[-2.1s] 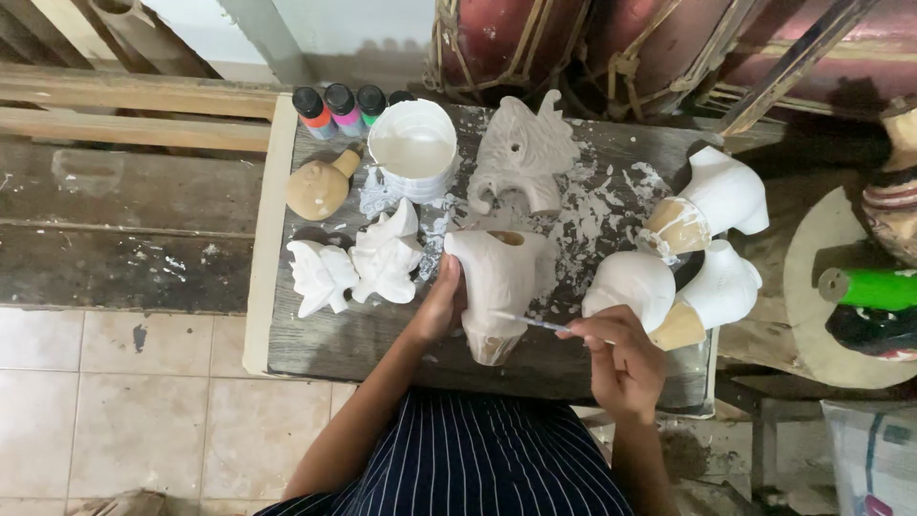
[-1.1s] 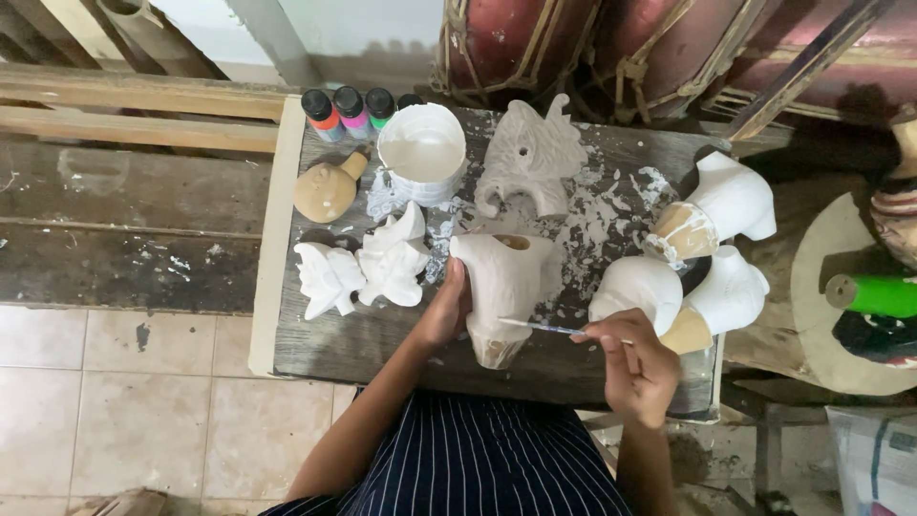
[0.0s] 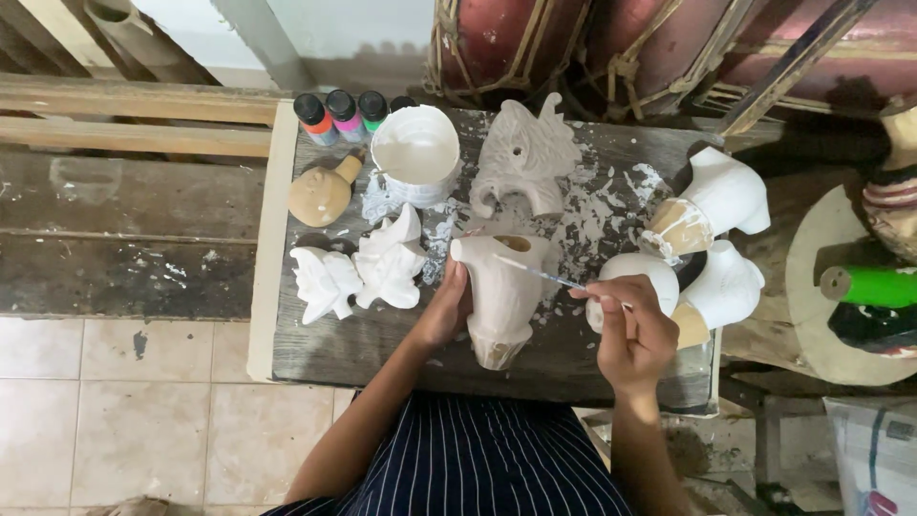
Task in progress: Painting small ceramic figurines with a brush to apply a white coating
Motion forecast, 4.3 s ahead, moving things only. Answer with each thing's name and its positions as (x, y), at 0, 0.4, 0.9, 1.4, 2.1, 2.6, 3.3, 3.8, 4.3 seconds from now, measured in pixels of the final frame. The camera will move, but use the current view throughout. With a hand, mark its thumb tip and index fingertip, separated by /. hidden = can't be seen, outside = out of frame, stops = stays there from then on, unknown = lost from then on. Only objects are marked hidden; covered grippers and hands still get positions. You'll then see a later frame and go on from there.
thin blue paintbrush: (560, 281) (547, 293) (550, 285) (568, 304) (565, 333) (554, 331) (551, 344) (564, 326) (560, 334)
left hand: (463, 258)/(459, 233) (470, 260)/(464, 230) (456, 261)/(455, 239) (450, 263)/(452, 247) (447, 247)/(489, 253) (443, 246)/(490, 252) (442, 257)/(485, 250) (440, 254)/(482, 245) (437, 244)/(485, 249)
right hand: (609, 293)/(588, 290) (590, 303)/(571, 300) (606, 303)/(583, 298) (618, 309)/(596, 310) (611, 331)/(592, 332) (599, 335)/(581, 335) (590, 348)/(577, 345) (615, 337)/(601, 331) (602, 335)/(585, 337)

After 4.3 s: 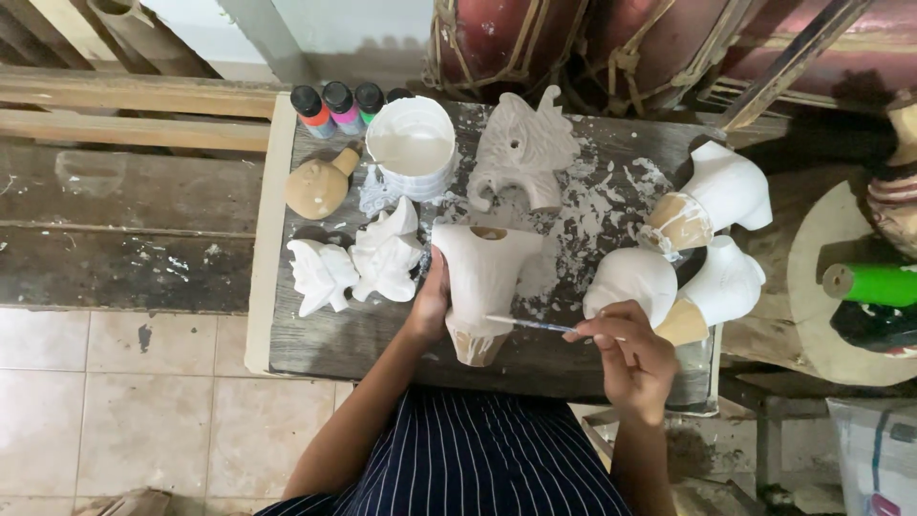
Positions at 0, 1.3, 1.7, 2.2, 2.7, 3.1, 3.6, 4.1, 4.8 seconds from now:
white-coated torso figurine: (483, 291) (484, 289) (481, 291) (485, 295) (488, 295) (495, 282) (497, 278) (490, 271) (493, 270)
thin blue paintbrush: (553, 328) (426, 134) (595, 216) (587, 285) (592, 282) (601, 303) (593, 303) (566, 265) (562, 274)
left hand: (433, 239)/(482, 244) (425, 248)/(470, 231) (422, 253)/(465, 235) (421, 250)/(470, 233) (420, 243)/(484, 225) (446, 240)/(485, 248) (480, 275)/(454, 250) (522, 344)/(447, 249) (517, 332)/(452, 249)
right hand: (595, 329)/(578, 331) (435, 130)/(439, 137) (673, 205)/(643, 210) (650, 285)/(624, 289) (660, 285)/(639, 287) (651, 317)/(635, 310) (639, 319)/(624, 312) (602, 282)/(587, 273) (590, 292)/(577, 283)

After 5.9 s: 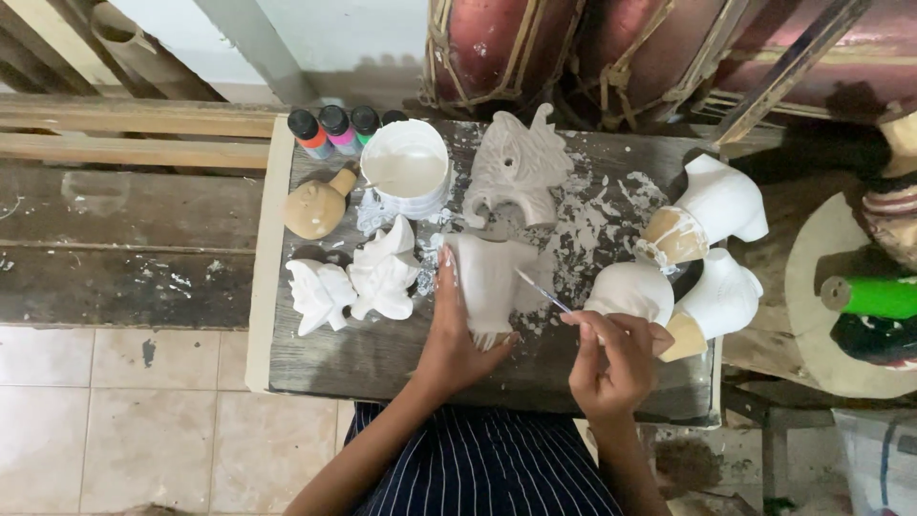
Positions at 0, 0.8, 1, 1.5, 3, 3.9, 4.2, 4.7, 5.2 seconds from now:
thin blue paintbrush: (556, 302) (413, 166) (410, 167) (580, 223) (570, 294) (574, 278) (569, 289) (580, 284) (582, 279)
right hand: (587, 319)/(574, 313) (412, 154)/(425, 172) (411, 161)/(425, 177) (632, 218)/(609, 218) (605, 299)/(593, 298) (604, 287)/(591, 282) (601, 296)/(587, 293) (610, 289)/(595, 286) (607, 289)/(598, 286)

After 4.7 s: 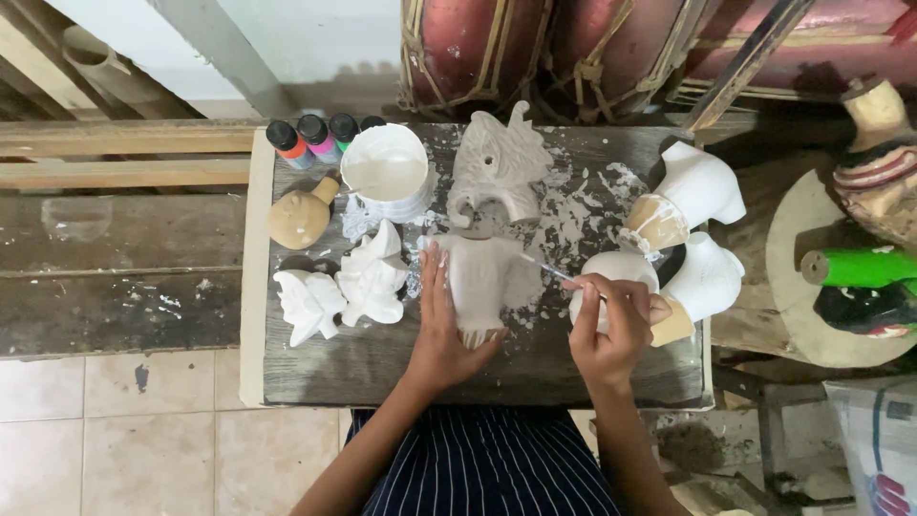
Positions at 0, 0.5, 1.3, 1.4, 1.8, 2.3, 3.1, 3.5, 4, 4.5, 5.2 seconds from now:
thin blue paintbrush: (562, 277) (563, 272) (561, 267) (563, 276) (562, 276) (563, 273) (554, 275) (553, 272) (553, 297) (553, 286) (559, 295)
right hand: (591, 279)/(575, 277) (589, 280)/(579, 278) (592, 281)/(579, 275) (589, 281)/(575, 278) (586, 284)/(574, 280) (587, 279)/(573, 275) (576, 287)/(563, 282) (579, 283)/(567, 279) (580, 298)/(568, 296) stops

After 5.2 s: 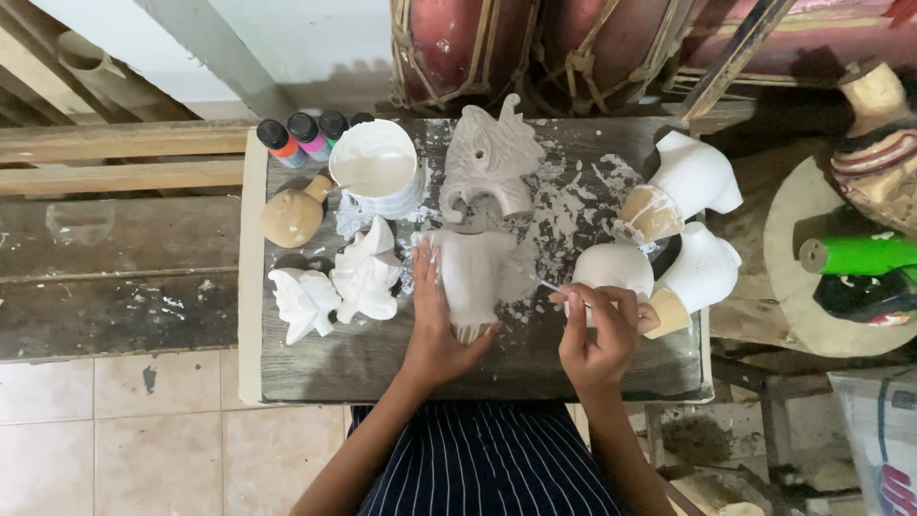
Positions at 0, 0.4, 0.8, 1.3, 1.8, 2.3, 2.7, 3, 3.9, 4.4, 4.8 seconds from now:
thin blue paintbrush: (552, 288) (550, 294) (549, 283) (546, 298) (448, 163) (382, 167) (413, 151) (551, 240) (549, 285) (549, 285) (548, 311)
left hand: (501, 320)/(437, 248) (502, 321)/(436, 249) (501, 321)/(437, 249) (499, 324)/(431, 252) (495, 329)/(418, 255) (493, 328)/(417, 256) (494, 328)/(419, 256) stops
right hand: (573, 290)/(559, 287) (574, 292)/(555, 290) (576, 288)/(561, 283) (580, 291)/(560, 293) (491, 165)/(471, 158) (384, 159)/(396, 178) (444, 126)/(438, 144) (606, 223)/(582, 234) (597, 289)/(579, 288) (591, 288)/(573, 285) (580, 308)/(564, 308)

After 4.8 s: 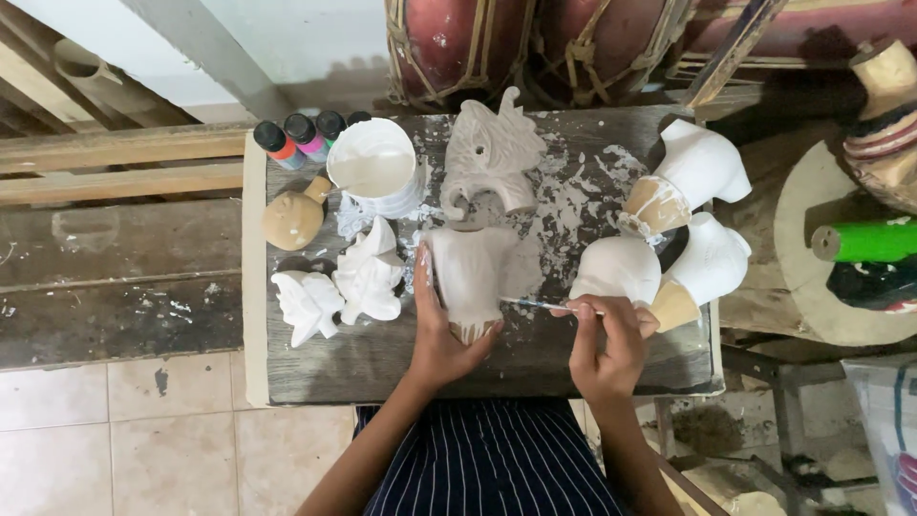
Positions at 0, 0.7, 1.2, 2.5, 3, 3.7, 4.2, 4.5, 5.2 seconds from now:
thin blue paintbrush: (552, 307) (553, 303) (550, 310) (542, 313) (560, 311) (559, 308) (542, 254) (540, 272) (547, 243)
right hand: (584, 303)/(567, 304) (580, 299)/(567, 301) (580, 304)/(565, 308) (569, 310)/(557, 315) (571, 306)/(558, 312) (578, 296)/(556, 304) (585, 244)/(560, 253) (574, 264)/(556, 272) (591, 234)/(570, 239)

